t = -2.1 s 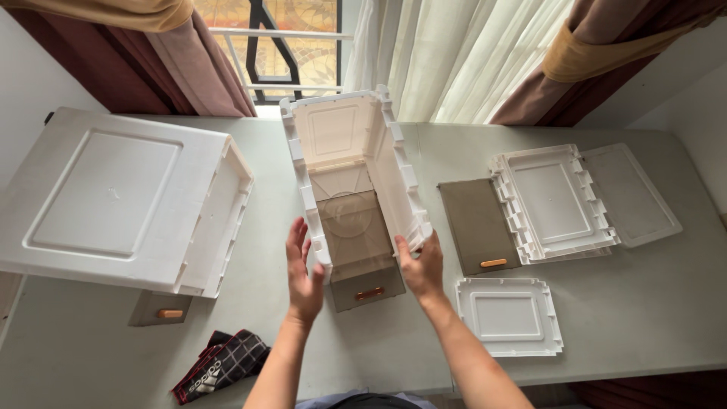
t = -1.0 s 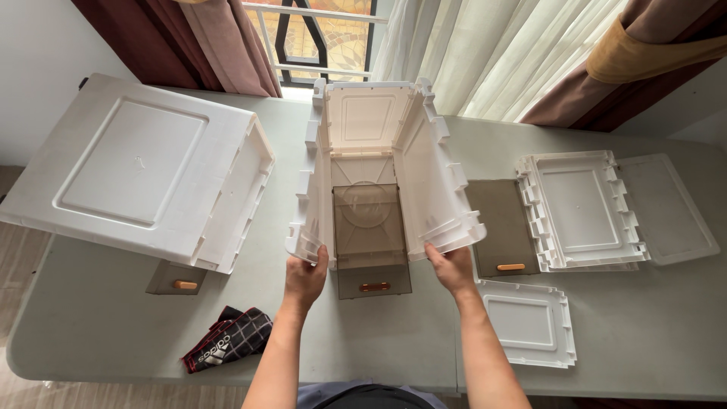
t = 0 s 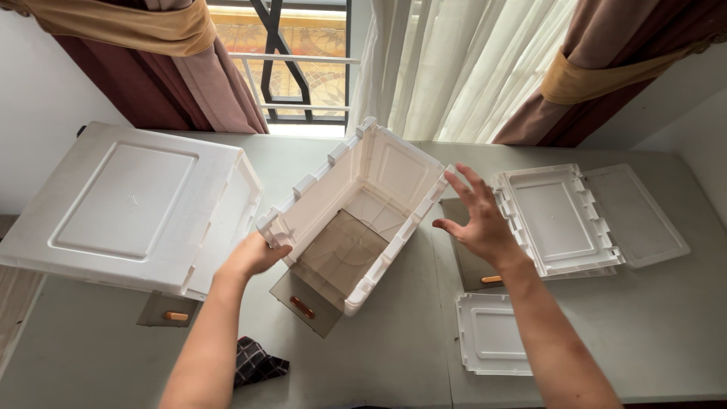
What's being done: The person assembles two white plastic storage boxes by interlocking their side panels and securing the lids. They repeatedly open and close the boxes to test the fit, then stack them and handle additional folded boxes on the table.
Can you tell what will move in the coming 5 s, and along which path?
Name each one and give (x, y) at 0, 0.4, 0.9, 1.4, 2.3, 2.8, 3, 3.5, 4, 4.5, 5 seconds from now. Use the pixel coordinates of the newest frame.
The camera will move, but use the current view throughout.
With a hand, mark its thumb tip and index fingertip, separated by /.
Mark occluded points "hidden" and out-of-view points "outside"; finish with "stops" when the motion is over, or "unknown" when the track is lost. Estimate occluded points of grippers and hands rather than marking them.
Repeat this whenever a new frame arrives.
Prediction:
white folding storage box with brown door: (350, 225) (346, 202) (346, 201) (326, 206) (328, 200) (324, 204) (326, 204) (333, 220) (345, 231) (341, 234) (327, 236)
small white plastic end panel: (400, 170) (400, 170) (414, 172) (400, 195) (408, 203) (408, 208) (407, 208) (414, 214) (419, 206) (414, 217) (427, 223)
left hand: (289, 249)/(282, 235) (277, 185)/(274, 189) (324, 165)/(286, 135) (404, 236)/(392, 210) (409, 270)/(400, 259) (403, 269)/(397, 249) (411, 260)/(399, 236) (395, 178)/(391, 151) (383, 173)/(380, 157) (391, 173)/(370, 175) (372, 165)/(353, 167)
right hand: (434, 226)/(447, 174) (420, 226)/(422, 188) (413, 222)/(415, 204) (407, 213)/(399, 211) (397, 176)/(410, 192) (403, 211)/(413, 219) (406, 231)/(420, 230) (434, 229)/(425, 186) (435, 218)/(421, 172) (409, 190)/(408, 172) (444, 211)/(440, 196)

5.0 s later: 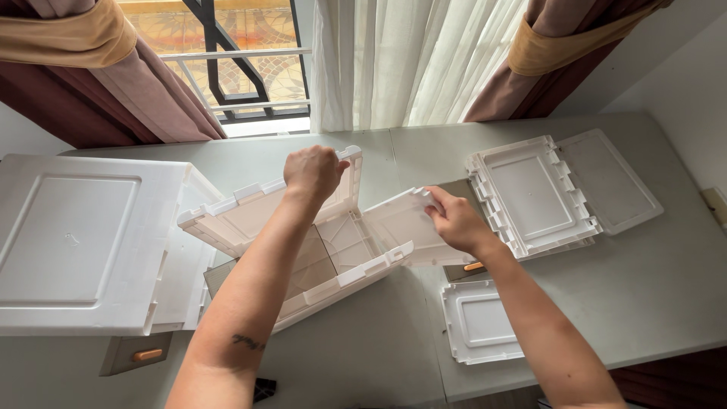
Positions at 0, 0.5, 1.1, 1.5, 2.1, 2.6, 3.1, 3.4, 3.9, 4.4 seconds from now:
small white plastic end panel: (411, 227) (434, 234) (447, 283) (452, 309) (518, 303) (500, 300) (502, 306) (510, 326) stops
left hand: (348, 165)/(328, 168) (366, 187)/(354, 149) (346, 276)/(342, 254) (367, 301)/(367, 283) (451, 302)/(452, 285) (445, 306)/(443, 292) (430, 305)/(428, 291) (405, 310)/(406, 293) (307, 314)/(306, 294) (255, 285)/(252, 266)
right hand: (428, 209)/(422, 192) (470, 217)/(473, 204) (488, 270)/(494, 258) (489, 288)/(492, 275) (550, 272)/(550, 256) (537, 281)/(539, 266) (532, 276)/(545, 259) (508, 262)/(514, 242) (417, 269)/(420, 230) (404, 236)/(402, 232)

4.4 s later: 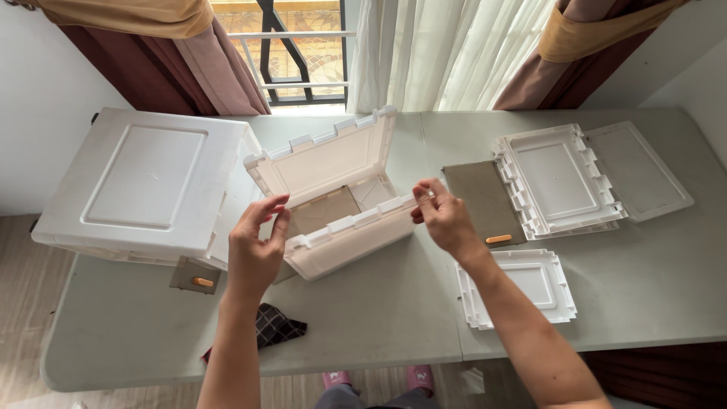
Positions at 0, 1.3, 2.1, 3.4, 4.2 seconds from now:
white folding storage box with brown door: (332, 201) (350, 205) (384, 212) (360, 170) (371, 193)
left hand: (288, 212)/(286, 196) (314, 257)/(350, 270) (317, 246)/(343, 246) (305, 158)/(308, 142) (323, 209)/(309, 159)
right hand: (416, 189)/(415, 190) (349, 156)/(326, 119) (407, 157)/(405, 151) (418, 212)/(420, 202) (400, 267)/(409, 258)

